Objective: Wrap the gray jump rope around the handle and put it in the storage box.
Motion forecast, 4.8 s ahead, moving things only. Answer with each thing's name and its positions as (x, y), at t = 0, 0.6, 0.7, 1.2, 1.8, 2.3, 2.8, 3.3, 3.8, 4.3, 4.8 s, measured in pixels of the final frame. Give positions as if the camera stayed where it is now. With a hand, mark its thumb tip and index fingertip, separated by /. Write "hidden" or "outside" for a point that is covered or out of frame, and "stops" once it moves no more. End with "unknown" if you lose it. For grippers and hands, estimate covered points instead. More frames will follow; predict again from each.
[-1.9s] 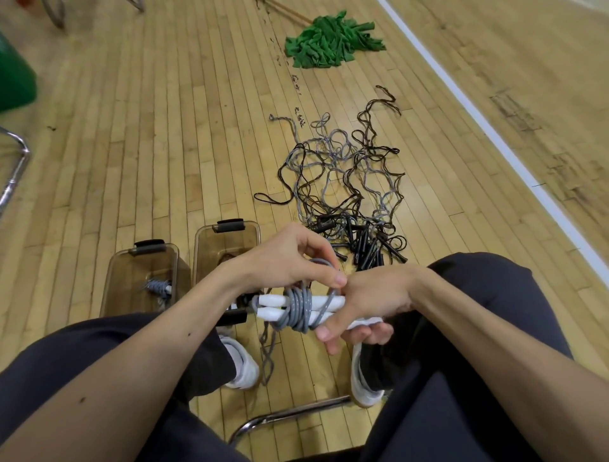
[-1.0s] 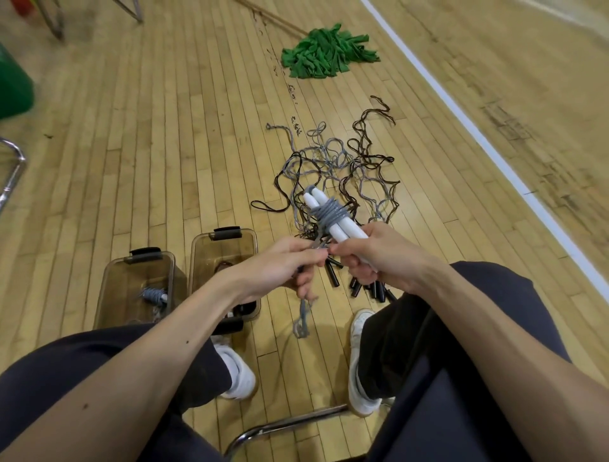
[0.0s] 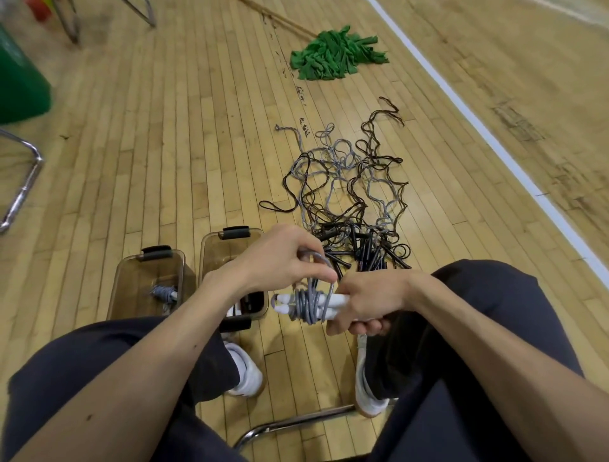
gray jump rope with white handles: (306, 306) (320, 261) (326, 243) (355, 203) (331, 261) (322, 319) (327, 262) (347, 216) (361, 219) (315, 300) (297, 321)
left hand: (345, 274)/(326, 273) (331, 249)/(315, 263) (313, 241)/(318, 259) (338, 234)/(336, 266) (330, 265)/(315, 269) (338, 308)/(312, 289) (336, 263)/(331, 279) (342, 239)/(348, 270) (334, 276)/(340, 277) (330, 239)/(301, 266) (339, 234)/(319, 263)
right hand: (333, 333)/(347, 331) (337, 306)/(328, 312) (337, 288)/(335, 291) (348, 238)/(360, 240) (338, 287)/(344, 289) (346, 343)/(357, 339) (340, 304)/(335, 311) (343, 251)/(350, 255) (356, 242)/(361, 246) (336, 324)/(347, 324) (321, 351)/(319, 358)

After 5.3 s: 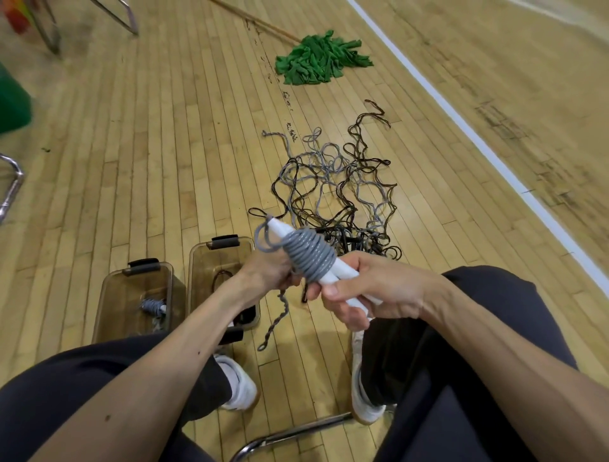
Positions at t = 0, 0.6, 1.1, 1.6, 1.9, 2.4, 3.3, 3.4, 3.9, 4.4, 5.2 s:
gray jump rope with white handles: (310, 254) (349, 232) (316, 269) (303, 335) (307, 334) (318, 250) (329, 250) (323, 269) (305, 328) (294, 308) (337, 205)
left hand: (307, 244)/(309, 259) (319, 260)/(304, 301) (313, 275)/(284, 288) (332, 322)/(293, 299) (343, 311)/(306, 304) (312, 257)/(333, 267) (319, 269)/(323, 283) (322, 279)/(310, 298) (336, 295)/(312, 305) (348, 269)/(311, 284) (328, 248)/(342, 257)
right hand: (316, 305)/(308, 305) (344, 265)/(346, 264) (318, 302)/(322, 305) (328, 360)/(338, 359) (328, 366)/(324, 369) (317, 284)/(316, 292) (328, 271)/(337, 279) (324, 294)/(335, 300) (317, 349)/(331, 344) (299, 311)/(316, 336) (348, 209)/(330, 247)

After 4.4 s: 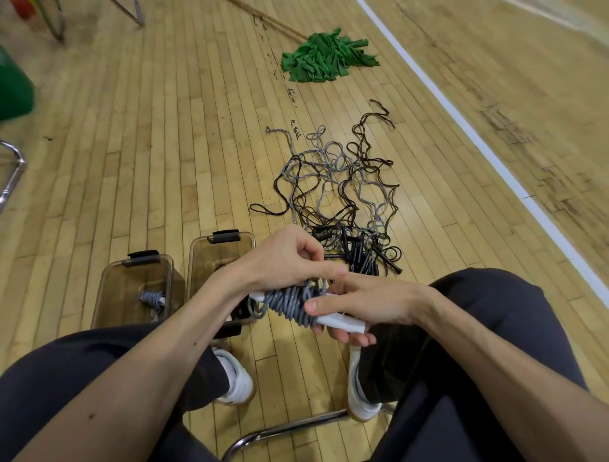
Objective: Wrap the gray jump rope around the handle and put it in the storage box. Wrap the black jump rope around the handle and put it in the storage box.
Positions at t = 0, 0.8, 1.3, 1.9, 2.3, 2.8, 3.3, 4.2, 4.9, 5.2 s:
gray jump rope with white handles: (295, 303) (341, 202) (318, 254) (228, 262) (218, 283) (218, 288) (218, 294) stops
black jump rope with black handles: hidden hidden hidden (310, 265) (310, 265) (310, 265) (316, 264) (307, 271) (331, 128) hidden
left hand: (351, 266)/(312, 280) (330, 244)/(344, 254) (309, 244)/(330, 275) (236, 268)/(233, 273) (219, 284)/(213, 295) (235, 268)/(234, 267) (309, 273)/(307, 271) (303, 250)/(306, 261) (332, 60)/(331, 88) unknown
right hand: (300, 306)/(316, 331) (353, 205)/(333, 243) (304, 268)/(316, 283) (220, 295)/(224, 282) (211, 304)/(215, 293) (237, 277)/(237, 281) (331, 266)/(332, 257) (303, 280)/(308, 284) (314, 139)/(337, 158) unknown

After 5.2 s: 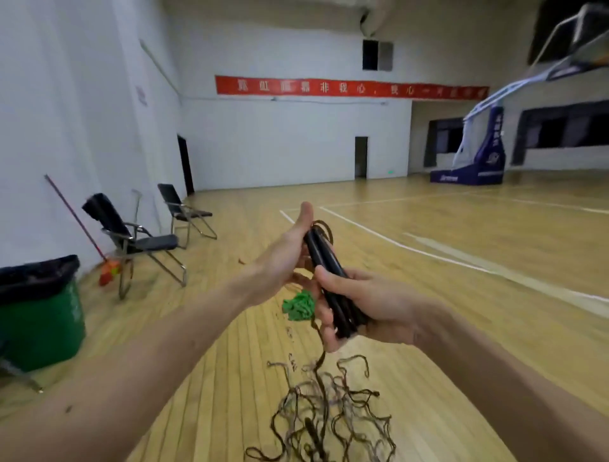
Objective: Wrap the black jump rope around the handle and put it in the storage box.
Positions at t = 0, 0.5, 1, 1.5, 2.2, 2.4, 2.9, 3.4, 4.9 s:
black jump rope with black handles: (329, 271) (346, 205) (352, 226) (321, 312) (317, 339) (325, 332) (310, 333) (287, 391) (323, 353)
left hand: (312, 203)/(334, 261) (300, 123)/(334, 169) (307, 171)/(265, 169) (292, 299)/(281, 298) (306, 330)/(314, 342) (319, 338)/(330, 354) (286, 371)/(294, 365) (286, 338)/(286, 354) (311, 366)/(307, 361)
right hand: (312, 275)/(315, 298) (339, 190)/(331, 219) (333, 243)/(345, 249) (306, 313)/(305, 328) (317, 366)/(314, 374) (317, 353)/(325, 366) (305, 351)/(315, 363) (294, 413)/(311, 414) (315, 366)/(329, 381)

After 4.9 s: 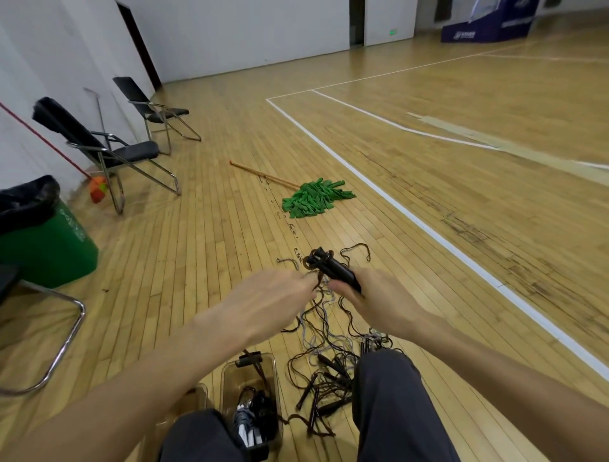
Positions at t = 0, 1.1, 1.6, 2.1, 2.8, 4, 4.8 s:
black jump rope with black handles: (334, 269) (306, 310) (334, 226) (329, 260) (308, 336) (316, 312) (314, 350)
left hand: (324, 285)/(318, 279) (324, 283)/(316, 291) (320, 239)/(327, 264) (314, 280)/(317, 275) (309, 320)/(307, 315) (308, 345)/(314, 339) (310, 332)/(310, 327)
right hand: (327, 282)/(342, 294) (310, 333)/(336, 329) (324, 241)/(338, 262) (322, 272)/(340, 282) (307, 345)/(340, 349) (307, 326)/(313, 336) (308, 368)/(327, 373)

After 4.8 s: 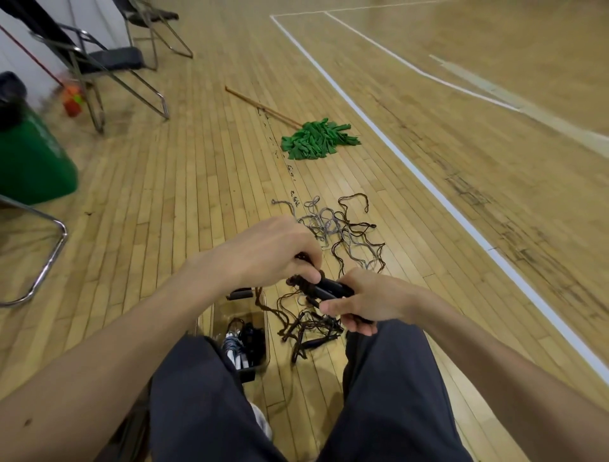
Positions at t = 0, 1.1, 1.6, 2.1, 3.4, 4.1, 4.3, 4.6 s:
black jump rope with black handles: (325, 289) (318, 240) (352, 223) (348, 234) (298, 210) (355, 101) (351, 110) (358, 135)
left hand: (325, 269)/(323, 265) (310, 232)/(335, 245) (333, 243)/(337, 264) (327, 259)/(318, 268) (316, 158)/(321, 191) (335, 121)/(363, 134) (336, 126)/(360, 141) (336, 164)/(347, 189)
right hand: (317, 306)/(336, 312) (314, 275)/(307, 277) (345, 245)/(347, 250) (337, 250)/(342, 251) (320, 254)/(326, 251) (349, 140)/(348, 146) (348, 145)/(349, 156) (354, 163)/(358, 163)

